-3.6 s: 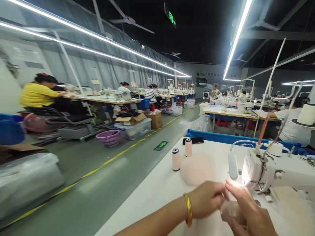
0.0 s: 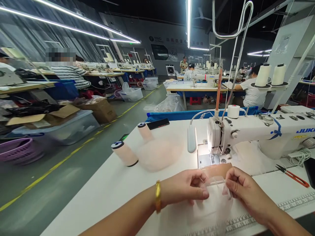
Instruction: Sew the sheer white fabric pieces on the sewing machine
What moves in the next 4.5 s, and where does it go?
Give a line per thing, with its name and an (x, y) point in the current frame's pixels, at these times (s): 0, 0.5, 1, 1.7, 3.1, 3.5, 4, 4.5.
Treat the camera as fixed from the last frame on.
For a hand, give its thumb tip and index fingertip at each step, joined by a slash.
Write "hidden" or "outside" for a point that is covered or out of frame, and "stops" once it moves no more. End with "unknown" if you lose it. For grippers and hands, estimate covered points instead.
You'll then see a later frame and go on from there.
sheer white fabric piece: (215, 199) (218, 190) (215, 187) (214, 191) stops
left hand: (211, 199)/(208, 191) (216, 177)/(210, 182) (215, 172)/(207, 182) (215, 174)/(210, 178) (215, 178)/(213, 180) (216, 176)/(212, 174) (219, 176)/(214, 175) (212, 174)/(208, 180)
right hand: (224, 179)/(229, 187) (226, 178)/(222, 170) (215, 173)/(217, 176) (216, 173)/(217, 179) (217, 174)/(218, 180) (216, 172)/(217, 178) stops

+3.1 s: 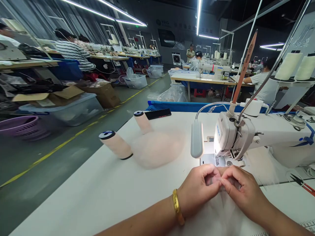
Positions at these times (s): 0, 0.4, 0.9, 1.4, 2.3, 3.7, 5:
sheer white fabric piece: (220, 202) (221, 200) (221, 199) (220, 198) (219, 192) (220, 185) (220, 184)
left hand: (222, 184)/(218, 186) (223, 182)/(217, 179) (228, 184)/(220, 180) (217, 177)/(212, 184) (215, 175)/(217, 180) (209, 178)/(214, 184) (217, 185)/(217, 192)
right hand: (223, 179)/(224, 186) (223, 177)/(223, 184) (223, 177)/(225, 185) (223, 174)/(225, 182) (226, 171)/(218, 174) (226, 180)/(223, 187) (225, 186)/(231, 195)

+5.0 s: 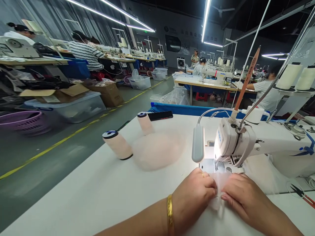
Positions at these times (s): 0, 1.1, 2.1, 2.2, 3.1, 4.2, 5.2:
sheer white fabric piece: (219, 191) (219, 185) (219, 186) (219, 187) (218, 179) stops
left hand: (216, 192)/(215, 199) (214, 179)/(210, 188) (213, 182)/(215, 189) (213, 189)/(215, 197) (210, 179)/(211, 186) (210, 181)/(212, 188) (209, 187)/(216, 191)
right hand: (224, 193)/(230, 204) (223, 188)/(220, 188) (229, 186)/(224, 195) (229, 190)/(228, 201) (228, 179)/(222, 185) (226, 184)/(223, 193) (229, 186)/(226, 197)

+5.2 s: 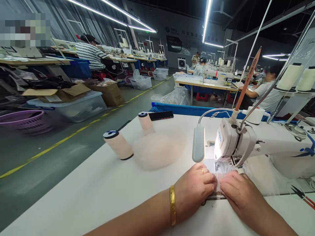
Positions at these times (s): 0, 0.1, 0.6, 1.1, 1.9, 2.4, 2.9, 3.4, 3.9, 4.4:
sheer white fabric piece: (218, 181) (218, 181) (217, 175) (218, 174) (217, 166) (217, 177) (218, 189) (220, 188) (219, 183) (218, 178)
left hand: (209, 188)/(216, 192) (209, 188)/(216, 191) (212, 182)/(216, 185) (212, 178)/(216, 182) (213, 172)/(213, 177) (217, 195)/(210, 192) (214, 185)/(215, 191) (217, 192)/(217, 193) (215, 189)/(218, 196) (212, 186)/(213, 195)
right hand: (229, 186)/(226, 198) (229, 186)/(226, 197) (226, 183)/(220, 187) (226, 181)/(221, 188) (227, 179)/(217, 177) (226, 187)/(216, 187) (231, 185)/(225, 194) (233, 183)/(220, 181) (230, 188)/(219, 191) (228, 187)/(222, 196)

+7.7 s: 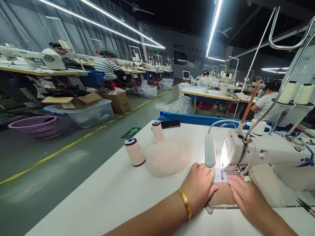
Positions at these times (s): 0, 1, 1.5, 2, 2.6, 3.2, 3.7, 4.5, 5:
sheer white fabric piece: (219, 176) (208, 217) (219, 209) (222, 208) (224, 211) (224, 211) (225, 208) (224, 195) (223, 193)
left hand: (217, 187)/(213, 178) (216, 200)/(208, 192) (218, 192)/(218, 186) (224, 191)/(217, 199) (223, 196)/(218, 194) (222, 193)/(221, 197) (220, 187)/(221, 195) unknown
right hand: (237, 186)/(225, 182) (232, 207)/(225, 214) (225, 195)/(229, 202) (226, 190)/(226, 195) (228, 191)/(230, 199) (229, 191)/(230, 198) (228, 186)/(229, 191) (232, 184)/(225, 186) (232, 184)/(225, 185)

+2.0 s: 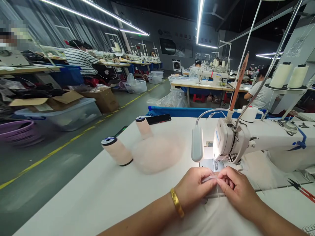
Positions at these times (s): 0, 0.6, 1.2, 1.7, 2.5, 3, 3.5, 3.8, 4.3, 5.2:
sheer white fabric piece: (216, 198) (217, 200) (218, 200) (218, 197) (217, 185) (217, 183) (217, 181) (218, 175) stops
right hand: (219, 180)/(219, 185) (221, 181)/(223, 188) (222, 181)/(224, 187) (222, 176)/(222, 180) (225, 173)/(219, 176) (226, 173)/(219, 175) (226, 185)/(221, 191) (223, 174)/(221, 181) (226, 178)/(224, 186) (231, 183)/(225, 190)

